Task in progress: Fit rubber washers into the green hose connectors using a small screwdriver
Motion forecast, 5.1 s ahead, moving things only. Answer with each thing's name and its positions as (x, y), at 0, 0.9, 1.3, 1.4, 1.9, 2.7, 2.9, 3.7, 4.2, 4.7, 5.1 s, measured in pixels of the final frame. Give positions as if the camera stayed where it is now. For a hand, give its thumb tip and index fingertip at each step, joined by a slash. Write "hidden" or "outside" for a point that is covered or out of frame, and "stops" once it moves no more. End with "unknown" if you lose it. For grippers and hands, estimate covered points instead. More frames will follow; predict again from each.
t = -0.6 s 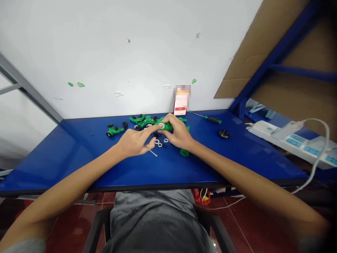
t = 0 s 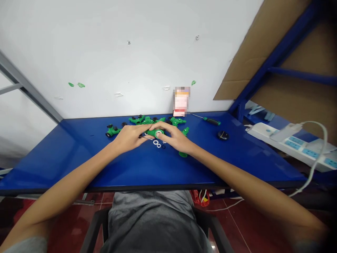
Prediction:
small thin screwdriver: (146, 138) (148, 140) (151, 144) (151, 143) (149, 143) hidden hidden hidden (134, 134) (137, 128) (139, 130)
white rubber washer: (158, 134) (159, 131) (160, 133) (160, 133) (159, 133) (157, 133) (156, 133) (155, 124) (153, 131) (153, 130) hidden
black connector cap: hidden hidden hidden hidden hidden hidden hidden (136, 142) (134, 140) (145, 128) (149, 131)
left hand: (153, 137)/(154, 127) (156, 135)/(152, 128) (156, 138)/(154, 133) (155, 137)/(154, 131) (152, 139)/(153, 139) (152, 132)/(147, 138) (151, 130)/(148, 135) (149, 122)/(149, 129) (135, 145)/(133, 140) (145, 132)/(148, 124) (151, 136)/(150, 129)
right hand: (155, 133)/(150, 132) (158, 129)/(152, 118) (158, 133)/(151, 127) (158, 134)/(151, 128) (159, 146)/(155, 140) (158, 136)/(156, 142) (156, 133)/(156, 138) (155, 137)/(154, 126) (156, 135)/(152, 131) stops

